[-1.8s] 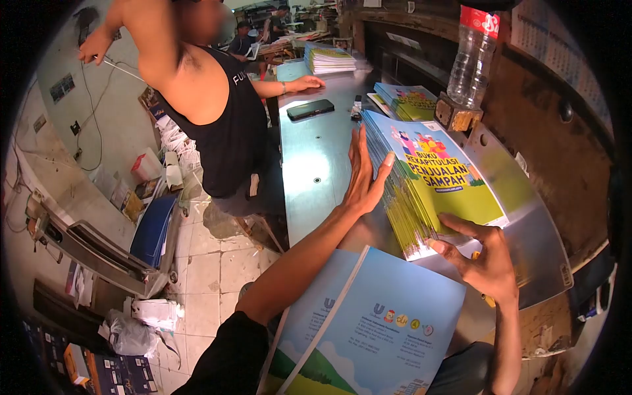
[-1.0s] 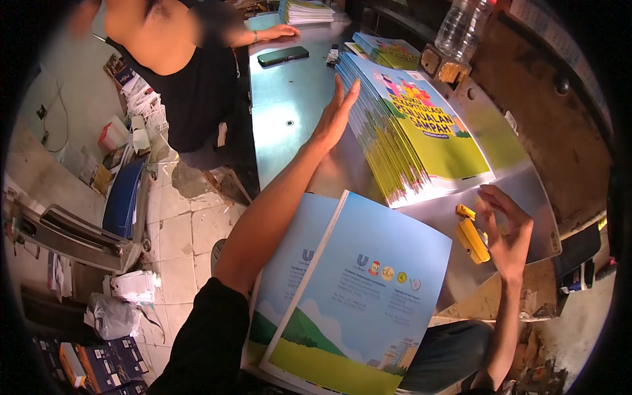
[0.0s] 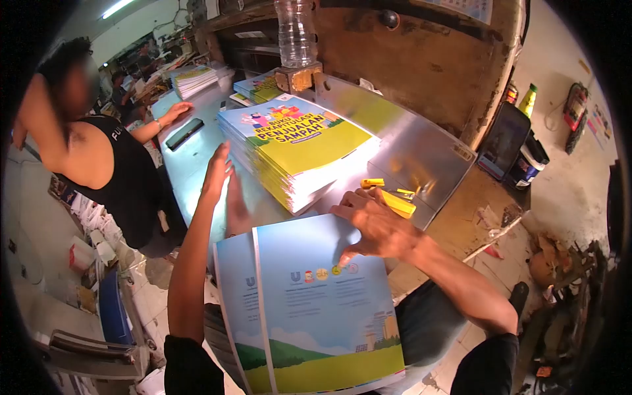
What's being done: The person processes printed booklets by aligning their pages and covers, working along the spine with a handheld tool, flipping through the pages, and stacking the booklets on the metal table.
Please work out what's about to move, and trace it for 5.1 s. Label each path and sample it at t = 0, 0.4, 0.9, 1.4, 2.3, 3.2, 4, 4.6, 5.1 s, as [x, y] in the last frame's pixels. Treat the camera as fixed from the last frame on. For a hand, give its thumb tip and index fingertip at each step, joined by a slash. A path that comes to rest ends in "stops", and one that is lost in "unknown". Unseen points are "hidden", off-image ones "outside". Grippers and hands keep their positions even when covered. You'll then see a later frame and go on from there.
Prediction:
blue and green booklet with ledger pages: [328, 304] [312, 281] [313, 320] [265, 298] [304, 328] [293, 312] [291, 312] [286, 312] [296, 320]
yellow stapler: [397, 203] [397, 203] [397, 203] [397, 203] [354, 219] [355, 212] [402, 160] [330, 288] [341, 254]
left hand: [223, 142]/[221, 140] [202, 240]/[210, 224] [211, 289]/[201, 268] [290, 340]/[284, 274] [298, 301]/[286, 248] outside/[373, 380] [256, 361]/[251, 352] [224, 330]/[218, 304] [304, 307]/[290, 253]
right hand: [347, 263]/[336, 215] [344, 238]/[355, 197] [410, 143]/[370, 225] [374, 187]/[380, 176] [350, 226]/[342, 213] [346, 246]/[361, 220] [383, 152]/[385, 169] [323, 302]/[296, 277] [335, 271]/[326, 256]

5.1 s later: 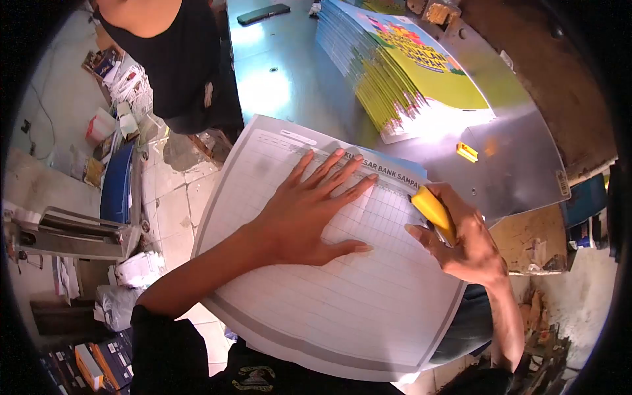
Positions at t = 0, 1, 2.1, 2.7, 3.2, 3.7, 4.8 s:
blue and green booklet with ledger pages: [331, 259] [304, 235] [303, 235] [303, 235] [304, 233] [305, 233] [304, 226]
yellow stapler: [433, 213] [392, 214] [392, 216] [390, 215] [387, 219] [394, 208] [401, 200]
left hand: [359, 254]/[373, 183] [383, 194]/[382, 173] [385, 192]/[386, 173] [383, 193]/[384, 173] stops
right hand: [420, 230]/[418, 208] [392, 227]/[381, 206] [384, 224]/[381, 204] [381, 223]/[382, 209] [380, 225]/[380, 210] [377, 220]/[381, 211] [395, 209]/[393, 192]

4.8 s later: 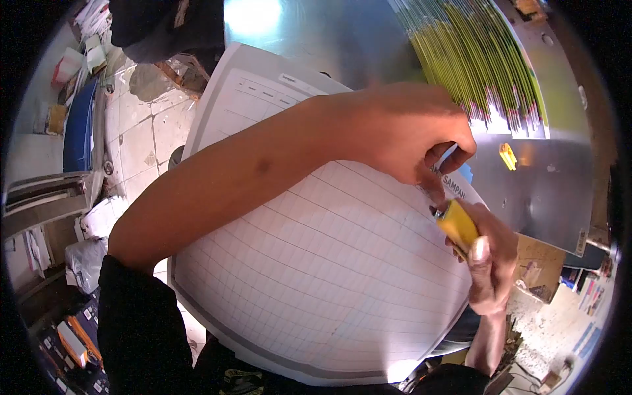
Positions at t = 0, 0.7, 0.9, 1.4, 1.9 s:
yellow stapler: [458, 227] [425, 252] [424, 250] [422, 246] [434, 248]
right hand: [451, 241]/[449, 210] [409, 262]/[421, 222] [412, 263]/[420, 224] [411, 254]/[422, 219] [426, 256]/[430, 220]

